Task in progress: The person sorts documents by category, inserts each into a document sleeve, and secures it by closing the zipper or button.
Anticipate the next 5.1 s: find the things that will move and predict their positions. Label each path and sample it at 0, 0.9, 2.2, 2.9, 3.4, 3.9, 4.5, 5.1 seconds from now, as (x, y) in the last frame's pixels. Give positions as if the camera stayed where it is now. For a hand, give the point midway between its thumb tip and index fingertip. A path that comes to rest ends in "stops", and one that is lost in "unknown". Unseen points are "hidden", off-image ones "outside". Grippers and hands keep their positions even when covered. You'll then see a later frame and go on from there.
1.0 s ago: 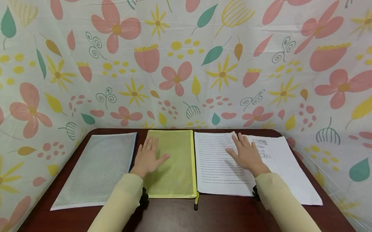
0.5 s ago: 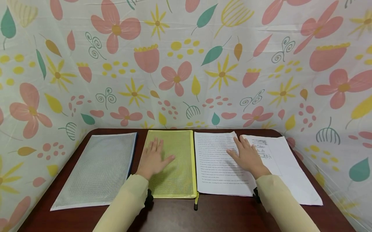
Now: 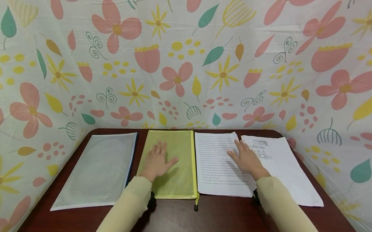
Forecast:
stack of printed text pages: (221, 164) (221, 164) (221, 162) (224, 154) (225, 149) (221, 155) (215, 157) (214, 157)
left hand: (177, 150) (183, 153) (194, 170) (188, 168) (190, 164) stops
right hand: (238, 146) (243, 149) (248, 154) (252, 149) (253, 149) (249, 152) (242, 150) (241, 153)

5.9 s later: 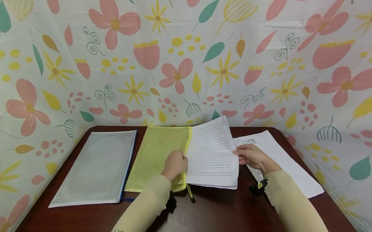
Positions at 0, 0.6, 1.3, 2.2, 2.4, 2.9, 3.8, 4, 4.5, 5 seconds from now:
stack of printed text pages: (212, 155) (211, 156) (209, 158) (208, 152) (208, 151) (209, 150) (206, 157) (206, 156) (203, 153) (202, 152)
right hand: (238, 152) (235, 151) (234, 152) (232, 147) (230, 147) (230, 145) (233, 152) (233, 150) (230, 148) (229, 149)

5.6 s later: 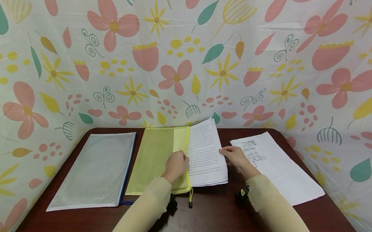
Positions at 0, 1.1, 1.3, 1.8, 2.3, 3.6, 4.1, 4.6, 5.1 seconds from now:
stack of printed text pages: (198, 154) (192, 155) (192, 155) (190, 155) (188, 156) (184, 156) (181, 156) (178, 157) (176, 158)
right hand: (225, 150) (220, 150) (219, 150) (218, 151) (216, 151) (211, 152) (209, 152) (207, 152) (206, 154)

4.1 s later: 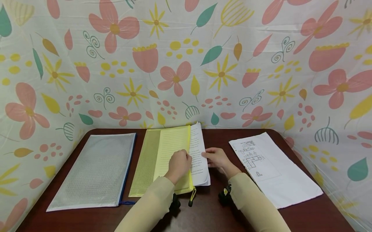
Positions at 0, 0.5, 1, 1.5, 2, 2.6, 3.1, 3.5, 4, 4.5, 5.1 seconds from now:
stack of printed text pages: (181, 157) (177, 158) (175, 158) (173, 158) (171, 158) (170, 159) stops
left hand: (195, 159) (195, 158) (195, 158) (196, 157) (197, 156) (196, 153) (193, 153) (195, 154) (198, 170) (199, 173) (199, 174)
right hand: (208, 152) (206, 152) (205, 154) (203, 154) (200, 156) (200, 155) (201, 175) (203, 184) (208, 188) stops

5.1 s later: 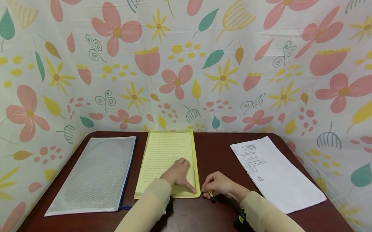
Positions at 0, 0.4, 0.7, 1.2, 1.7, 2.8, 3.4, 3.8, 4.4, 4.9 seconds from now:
right hand: (209, 191) (208, 186) (207, 182) (207, 178) (206, 175) (205, 167) (205, 162) (204, 158) (203, 154) (203, 152)

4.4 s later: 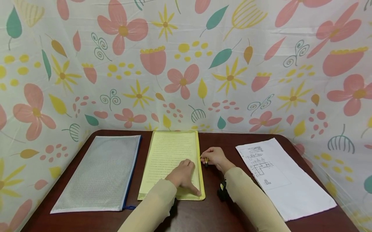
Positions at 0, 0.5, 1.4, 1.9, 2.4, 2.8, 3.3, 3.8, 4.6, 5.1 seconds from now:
right hand: (208, 155) (208, 153) (208, 147) (207, 143) (207, 138) (207, 135) (206, 132) (206, 129) (211, 134) (220, 141)

